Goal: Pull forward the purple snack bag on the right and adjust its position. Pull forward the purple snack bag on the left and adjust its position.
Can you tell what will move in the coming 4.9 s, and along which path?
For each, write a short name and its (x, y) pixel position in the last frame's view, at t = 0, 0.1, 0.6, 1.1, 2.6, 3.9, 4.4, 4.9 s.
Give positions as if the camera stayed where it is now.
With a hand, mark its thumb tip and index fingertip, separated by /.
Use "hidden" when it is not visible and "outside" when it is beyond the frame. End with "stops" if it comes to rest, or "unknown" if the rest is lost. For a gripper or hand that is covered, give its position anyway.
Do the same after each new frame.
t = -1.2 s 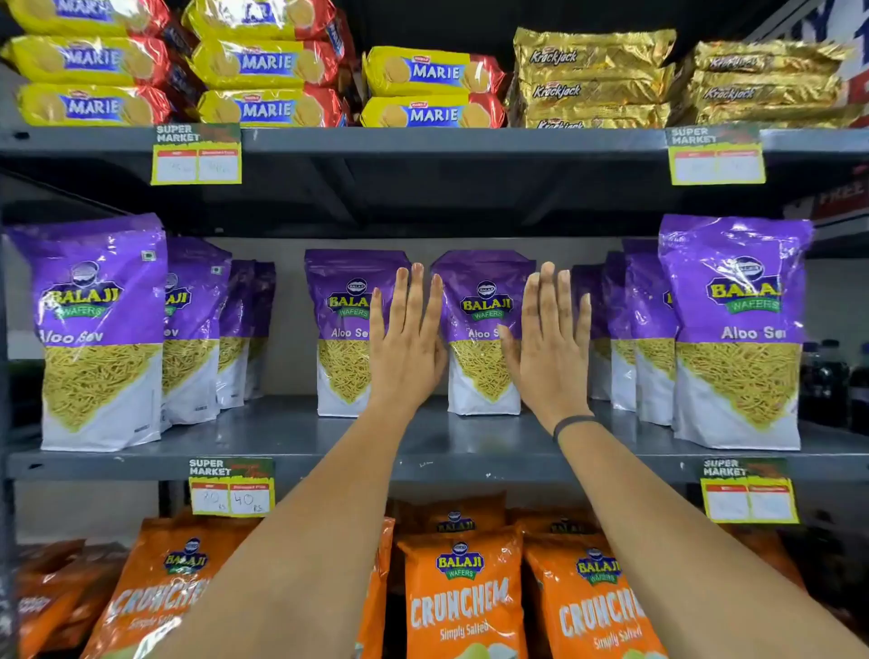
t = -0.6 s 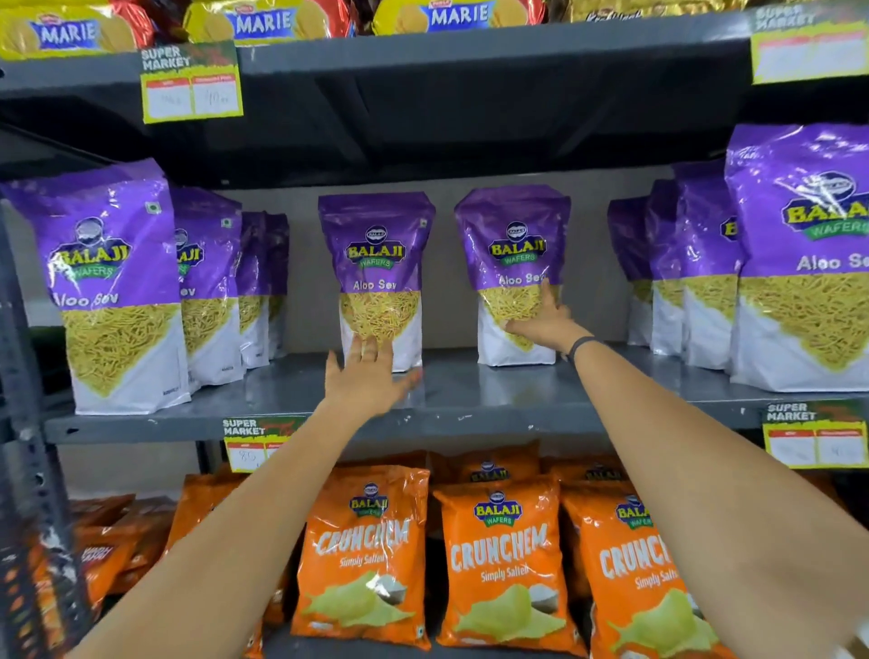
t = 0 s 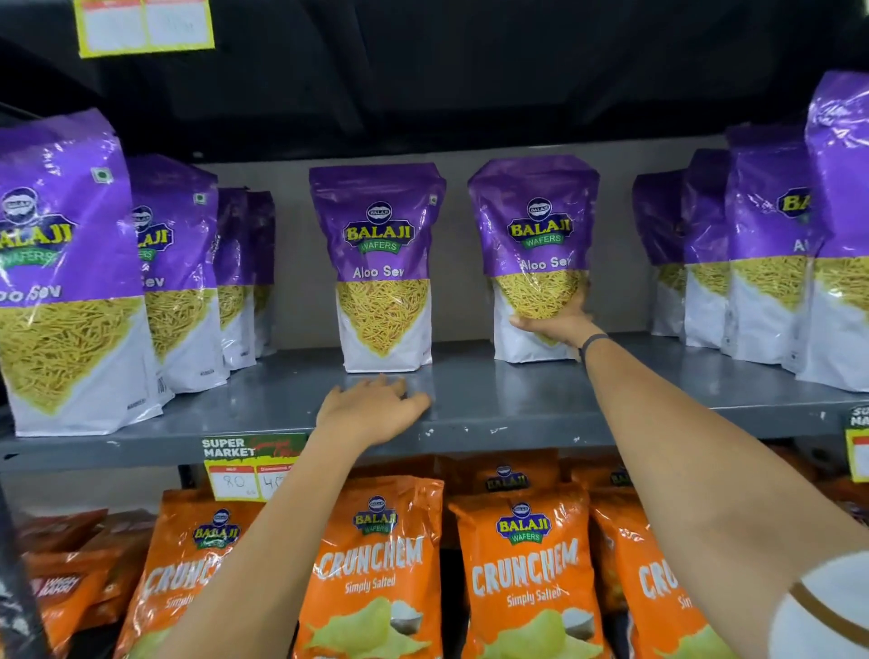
purple Aloo Sev snack bag: (536, 261) (536, 261) (538, 260) (556, 257) (602, 248) (597, 250) stops
left hand: (422, 394)/(408, 394) (421, 393)/(408, 398) (423, 392)/(409, 402) (420, 392)/(407, 406) (412, 392)/(408, 410) (409, 392)/(405, 408) (410, 392)/(408, 411) (347, 385)/(332, 377)
right hand: (505, 320)/(585, 281) (510, 321)/(590, 279) (516, 324)/(584, 280) (531, 330)/(604, 274) (644, 367)/(616, 312) (630, 357)/(611, 308) (635, 327)/(657, 283) (538, 290)/(531, 274)

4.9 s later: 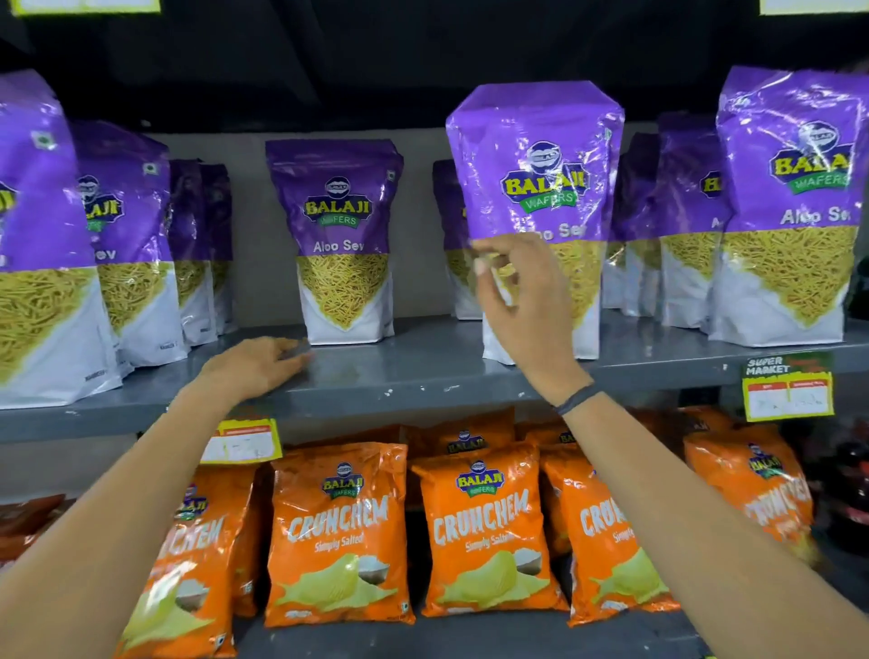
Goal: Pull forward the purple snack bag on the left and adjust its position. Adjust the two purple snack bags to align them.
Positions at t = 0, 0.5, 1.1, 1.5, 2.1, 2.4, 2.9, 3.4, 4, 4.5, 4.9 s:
purple Aloo Sev snack bag: (341, 243) (336, 244) (330, 242) (316, 239) (302, 237) (317, 235) (317, 237) (305, 238) (312, 237) stops
left hand: (310, 355)/(296, 349) (272, 364)/(279, 362) (260, 362)/(275, 356) (256, 363)/(265, 373) (256, 364)/(269, 370) (259, 360)/(272, 362) (256, 365)/(266, 371) (253, 366)/(268, 370) (304, 326)/(245, 272) (317, 360)/(277, 274) (321, 357)/(289, 286)
right hand: (485, 258)/(479, 245) (317, 292)/(384, 263) (319, 304)/(345, 281) (335, 322)/(340, 296) (300, 327)/(359, 280) (329, 348)/(373, 278) (326, 342)/(368, 288) (302, 340)/(362, 288) (420, 297)/(464, 262) (488, 319)/(612, 261) (493, 331)/(604, 269)

